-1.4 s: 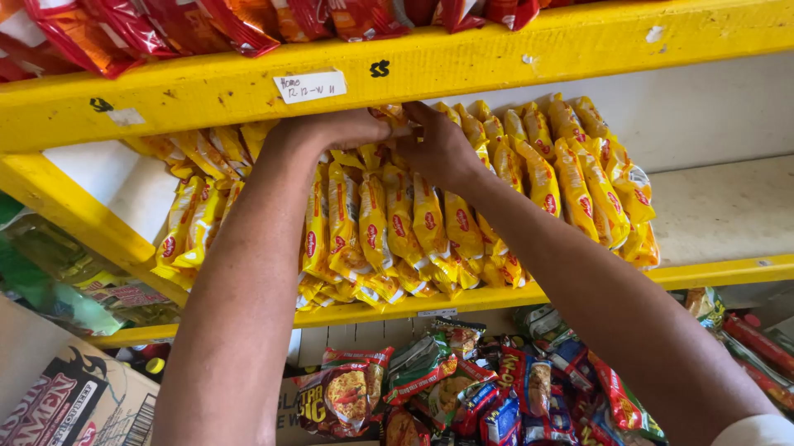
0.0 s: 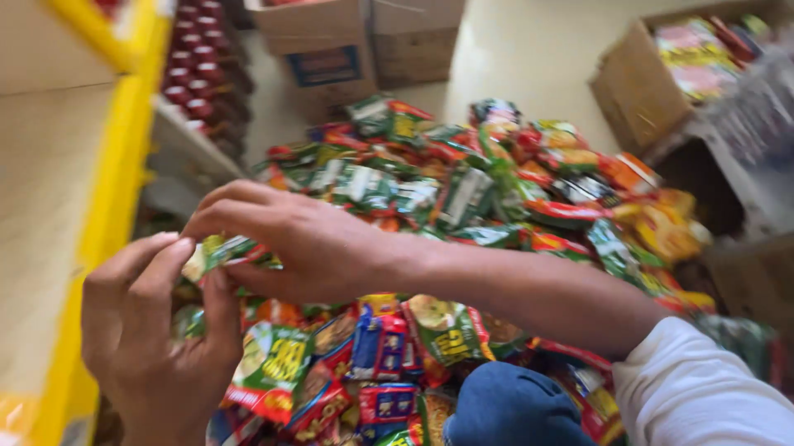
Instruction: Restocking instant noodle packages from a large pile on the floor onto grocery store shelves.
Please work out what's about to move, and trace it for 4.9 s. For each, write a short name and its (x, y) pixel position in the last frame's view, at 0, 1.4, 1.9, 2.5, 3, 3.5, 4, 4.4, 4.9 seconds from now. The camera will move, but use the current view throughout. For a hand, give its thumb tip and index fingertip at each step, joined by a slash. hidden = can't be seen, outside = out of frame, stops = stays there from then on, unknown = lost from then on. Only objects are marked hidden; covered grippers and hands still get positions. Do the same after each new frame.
yellow instant noodle packet: (651, 228) (684, 210) (678, 204) (680, 201) (704, 179) (598, 197) (611, 226) (610, 222) (550, 208)
left hand: (210, 275)/(183, 251) (657, 214)/(655, 198) (652, 214)/(650, 199) (651, 215)/(646, 199) (649, 207)/(629, 184) (574, 189)/(564, 179) (594, 215)/(590, 219) (580, 221)/(578, 212) (519, 218)/(512, 200)
right hand: (230, 275)/(197, 241) (672, 219)/(724, 217) (675, 225)/(702, 209) (677, 218)/(704, 200) (731, 175)/(733, 176) (607, 235)/(640, 200) (640, 233)/(616, 235) (635, 222)/(621, 214) (571, 207)/(562, 198)

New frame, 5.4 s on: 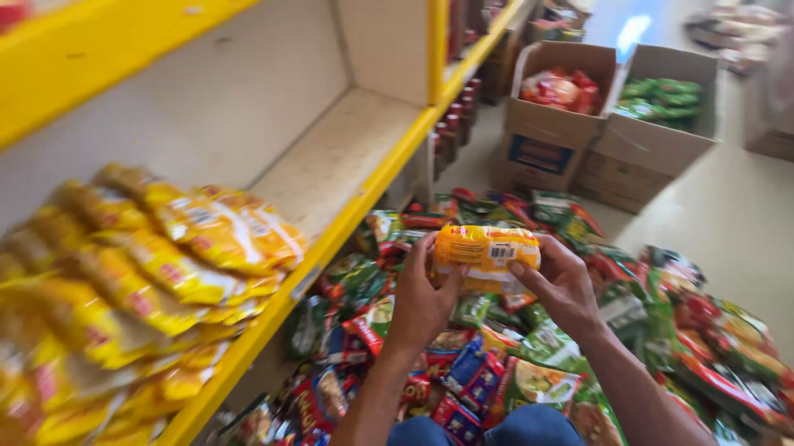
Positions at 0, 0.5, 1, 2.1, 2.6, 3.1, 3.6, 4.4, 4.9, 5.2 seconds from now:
yellow instant noodle packet: (485, 256) (325, 276) (1, 324) hidden hidden hidden hidden hidden hidden hidden
left hand: (465, 268)/(443, 233) (310, 306)/(250, 269) outside outside outside outside outside outside outside (215, 242)/(193, 209)
right hand: (515, 268)/(513, 247) (363, 280)/(354, 243) (51, 349)/(13, 274) outside outside outside outside outside outside (223, 254)/(196, 214)

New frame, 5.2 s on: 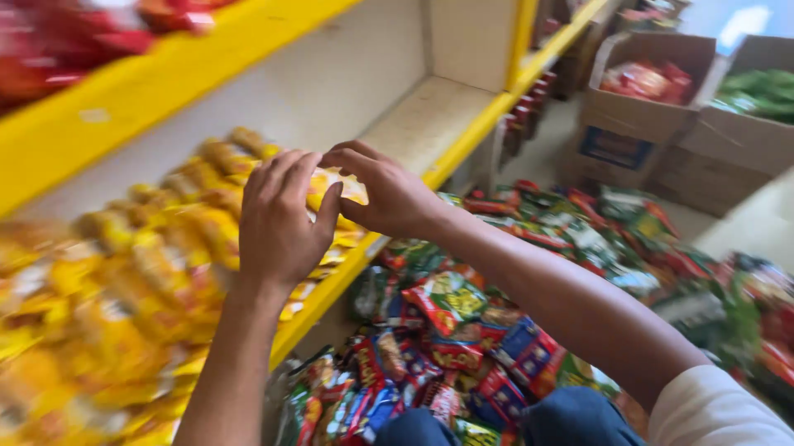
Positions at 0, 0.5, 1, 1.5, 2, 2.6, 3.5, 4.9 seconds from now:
yellow instant noodle packet: hidden outside outside outside outside outside outside (755, 419)
left hand: (337, 186)/(318, 154) (626, 239)/(620, 210) outside outside outside outside outside (782, 358)/(781, 361)
right hand: (338, 201)/(318, 161) (618, 244)/(617, 218) outside outside outside outside outside outside

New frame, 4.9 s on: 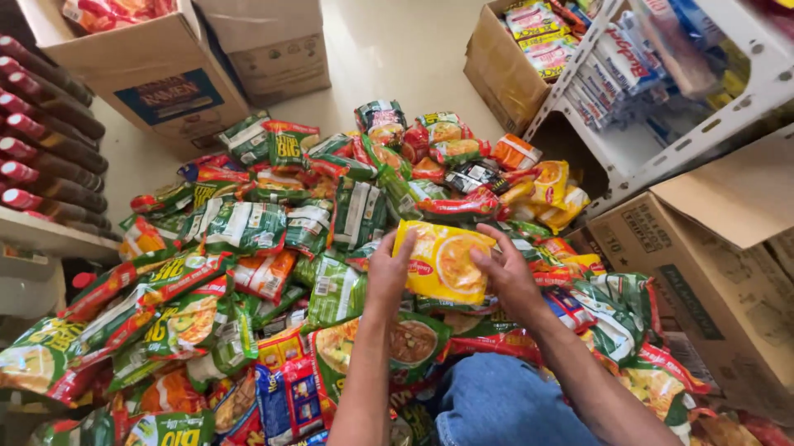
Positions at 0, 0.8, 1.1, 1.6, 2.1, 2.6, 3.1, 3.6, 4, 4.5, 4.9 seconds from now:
yellow instant noodle packet: (443, 263) (333, 304) (183, 366) outside outside hidden hidden hidden hidden hidden hidden
left hand: (412, 233)/(416, 230) (301, 320)/(286, 299) (115, 424)/(16, 387) outside unknown
right hand: (476, 251)/(476, 229) (362, 286)/(353, 251) (211, 353)/(189, 292) outside outside unknown

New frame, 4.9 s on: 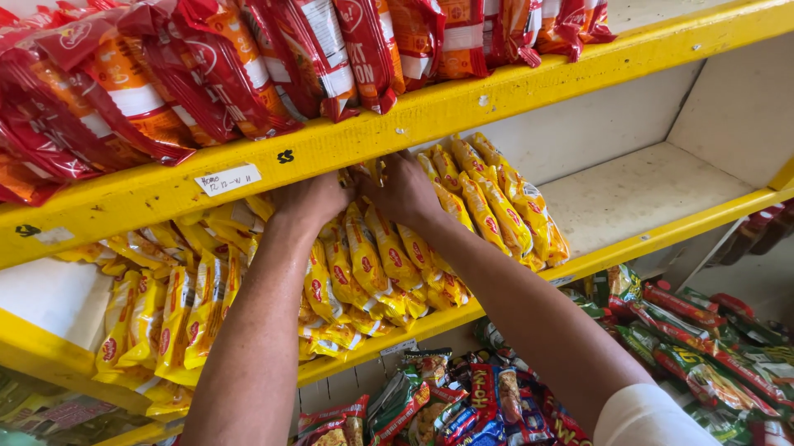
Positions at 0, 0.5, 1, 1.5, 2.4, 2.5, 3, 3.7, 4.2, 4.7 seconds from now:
left hand: (355, 181)/(343, 138) (354, 182)/(344, 135) (354, 181)/(349, 139) (409, 206)/(410, 135) outside outside unknown
right hand: (357, 177)/(375, 149) (359, 176)/(377, 152) (353, 182)/(374, 149) (404, 192)/(422, 136) outside outside unknown

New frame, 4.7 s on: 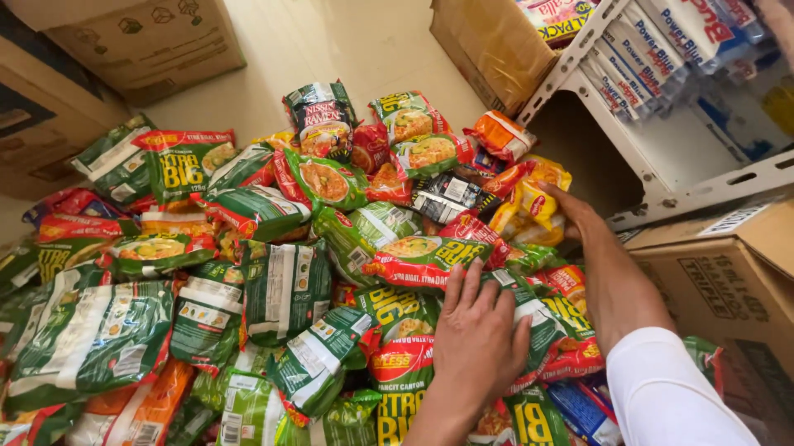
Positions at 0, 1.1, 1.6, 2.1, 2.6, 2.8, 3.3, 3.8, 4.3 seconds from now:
bunch of yellow noodle packets: (531, 207) (561, 152) (318, 321) (332, 318) stops
yellow instant noodle packet: hidden hidden (362, 416) (344, 439) outside outside (379, 419) outside outside
left hand: (529, 318)/(509, 296) (509, 202)/(503, 198) (365, 365)/(353, 339) (333, 438)/(294, 412) outside/(342, 429) outside outside/(337, 412) outside unknown
right hand: (539, 182)/(524, 196) (567, 192)/(546, 173) (407, 424)/(357, 353) (442, 403)/(429, 398) (392, 442)/(362, 404) outside (413, 380)/(407, 359) (410, 400)/(403, 368) outside

